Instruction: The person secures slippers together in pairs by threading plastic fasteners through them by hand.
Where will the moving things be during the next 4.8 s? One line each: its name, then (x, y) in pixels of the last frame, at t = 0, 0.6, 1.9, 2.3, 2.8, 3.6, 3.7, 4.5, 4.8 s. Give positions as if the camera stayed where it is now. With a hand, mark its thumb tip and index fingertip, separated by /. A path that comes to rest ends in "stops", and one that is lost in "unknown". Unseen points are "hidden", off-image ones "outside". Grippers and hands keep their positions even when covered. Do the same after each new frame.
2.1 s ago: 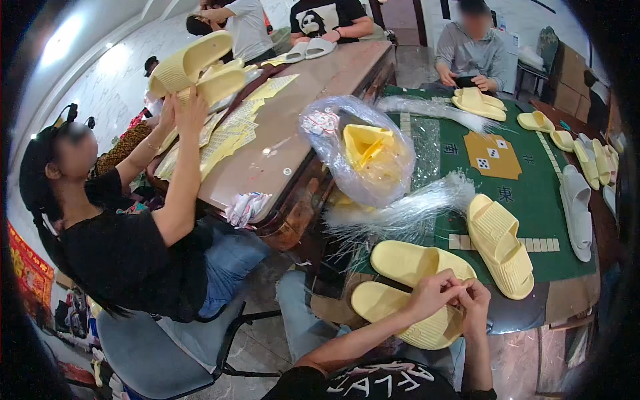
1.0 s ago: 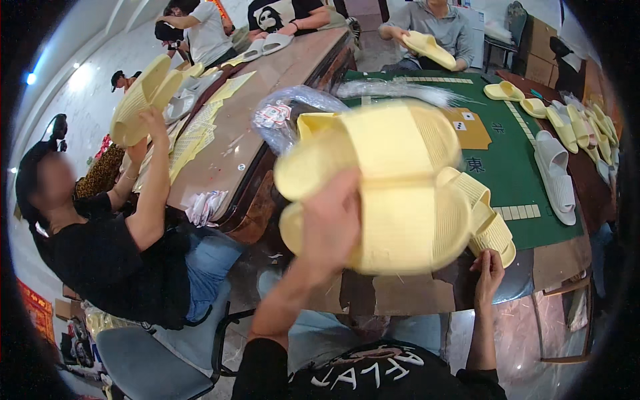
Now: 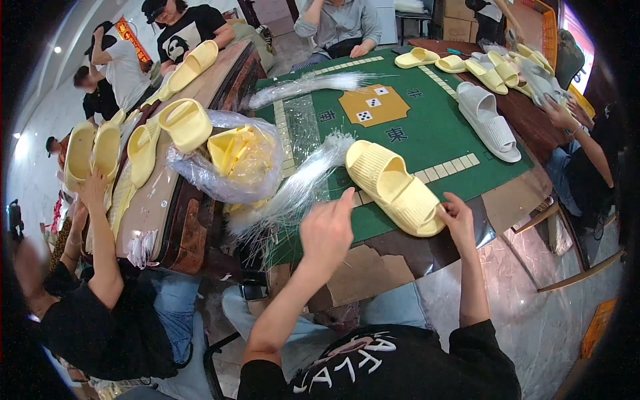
yellow slipper: (412, 206) (385, 208) (339, 227) (337, 228) (310, 235) (331, 231) (332, 232) (330, 235) (340, 234)
yellow slipper: (376, 172) (332, 188) (344, 273) stops
clear plastic fastener: hidden hidden hidden hidden (365, 218) (372, 225) (371, 226) (378, 226) (405, 208)
left hand: (346, 207)/(346, 190) (327, 208)/(298, 181) (333, 216)/(338, 205) (328, 215)/(332, 203) (357, 228)/(353, 227) (346, 233)/(349, 231) (345, 235)/(350, 232) (343, 238)/(345, 235) (296, 249)/(298, 245)
right hand: (439, 211)/(445, 194) (425, 232)/(424, 210) (389, 203)/(387, 198) (367, 192)/(371, 187) (372, 211)/(375, 214) (375, 218)/(378, 231) (374, 222)/(377, 232) (386, 211)/(386, 220) (427, 193)/(419, 196)

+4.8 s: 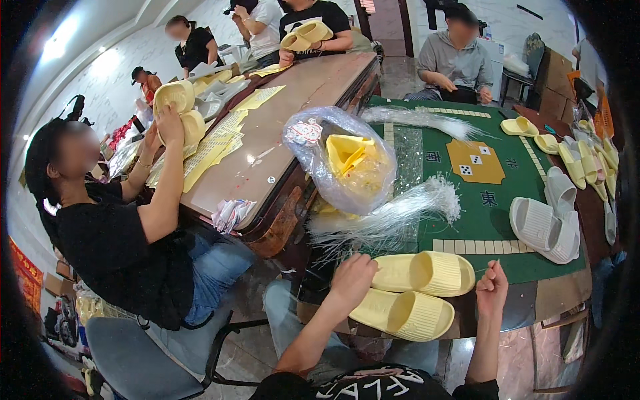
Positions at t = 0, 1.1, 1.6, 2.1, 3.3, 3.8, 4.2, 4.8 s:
yellow slipper: (402, 313) (402, 313) (406, 313) (389, 315) stops
clear plastic fastener: (480, 270) (445, 308) (449, 303) (460, 298) (461, 275) (455, 282) (457, 276) (457, 277)
left hand: (372, 272)/(374, 268) (426, 310)/(430, 305) (407, 289)/(412, 281) (456, 301)/(460, 296) (459, 278)/(453, 277) (456, 279)/(452, 278) stops
right hand: (499, 263)/(492, 263) (447, 309)/(444, 308) (458, 309)/(460, 308) (456, 309)/(457, 305) (454, 286)/(455, 291) stops

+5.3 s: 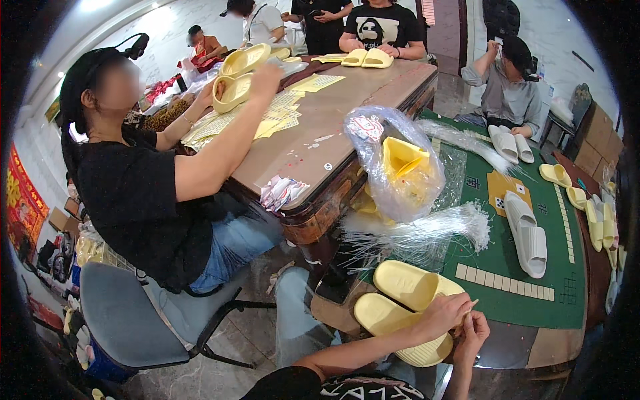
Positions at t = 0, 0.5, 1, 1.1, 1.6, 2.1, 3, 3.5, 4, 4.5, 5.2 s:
yellow slipper: (417, 286) (417, 286) (417, 286) (417, 286) (417, 286) (417, 286) (426, 285) (435, 289) (411, 91) (351, 97) (351, 97)
yellow slipper: (401, 326) (401, 326) (401, 326) (401, 326) (401, 326) (401, 326) (406, 329) (417, 330) (428, 163) (317, 91) (317, 91)
left hand: (470, 305)/(464, 305) (465, 296)/(461, 301) (466, 297)/(460, 304) (466, 296)/(461, 303) (466, 302)/(463, 300) (467, 307)/(463, 303) (420, 314)/(434, 290) (431, 314)/(436, 304) (422, 128)/(422, 119) (428, 220)/(438, 203) (420, 307)/(433, 301)
right hand: (469, 315)/(466, 318) (464, 311)/(463, 312) (461, 315)/(461, 317) (462, 315)/(462, 316) (463, 315)/(463, 317) (466, 311)/(463, 313) (492, 315)/(488, 312) (493, 315)/(491, 311) (491, 314)/(486, 312) (484, 313)/(480, 311) (514, 267)/(511, 261)

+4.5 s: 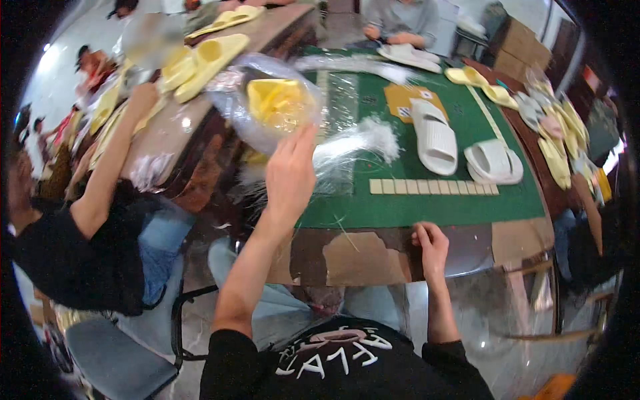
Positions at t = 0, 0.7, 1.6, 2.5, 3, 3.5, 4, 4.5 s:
white slipper: (437, 147) (437, 152) (402, 232) (417, 208) (360, 212) (349, 204) (340, 212) (348, 212)
white slipper: (427, 115) (428, 112) (336, 241) (333, 255) (350, 254) (352, 252) (351, 259) (348, 264)
left hand: (310, 148)/(314, 127) (348, 238)/(359, 228) (379, 268)/(377, 250) (378, 262)/(359, 256) (375, 238)/(360, 206) (373, 233)/(364, 211) (379, 244)/(366, 225) (375, 245)/(367, 231)
right hand: (421, 226)/(418, 225) (441, 172)/(437, 168) (445, 202)/(439, 204) (461, 197)/(454, 190) (420, 205)/(417, 198) (411, 206)/(408, 199) (406, 204)/(406, 199) (412, 199)/(412, 201)

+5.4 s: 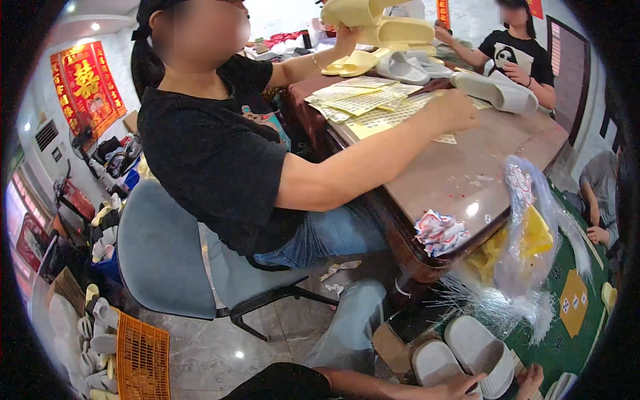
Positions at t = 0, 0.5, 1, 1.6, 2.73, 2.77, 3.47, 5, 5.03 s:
clear plastic fastener: hidden hidden (486, 396) (510, 368) (500, 376) (500, 377) outside outside outside
left hand: (476, 398)/(482, 374) (483, 390)/(498, 368) (467, 393)/(475, 388) (484, 363)/(485, 364) (485, 360)/(486, 357) (485, 360)/(486, 357) (438, 344)/(437, 341) (456, 387)/(462, 385) (457, 384)/(463, 382)
right hand: (531, 364)/(533, 365) (546, 390)/(545, 387) (494, 395)/(488, 399) (512, 372)/(511, 368) (505, 374)/(501, 379) (504, 375)/(501, 380) outside outside outside

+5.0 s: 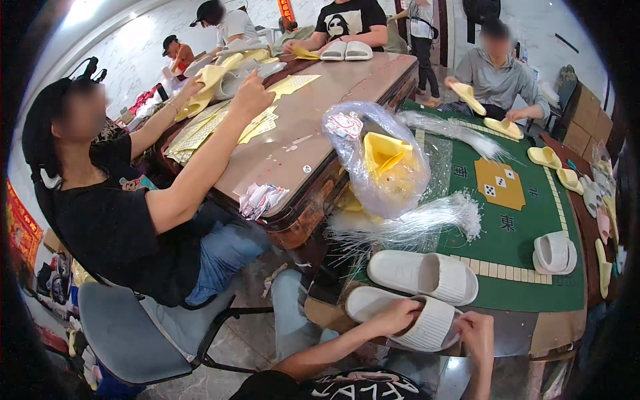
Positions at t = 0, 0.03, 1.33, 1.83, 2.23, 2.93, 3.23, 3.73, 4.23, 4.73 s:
left hand: (421, 315)/(427, 310) (419, 313)/(425, 308) (460, 301)/(461, 297) (458, 307)/(456, 305) (458, 308)/(454, 307) (457, 311)/(453, 309) (456, 312)/(453, 310) (458, 306)/(453, 306) (459, 307)/(453, 307) (428, 300)/(433, 288)
right hand: (457, 322)/(456, 325) (459, 322)/(459, 323) (452, 316)/(450, 314) (450, 317)/(450, 316) (454, 314)/(455, 316) (454, 316)/(464, 314) (454, 314)/(467, 313) (458, 308)/(469, 305) (455, 309)/(468, 307) (482, 306)/(480, 308)

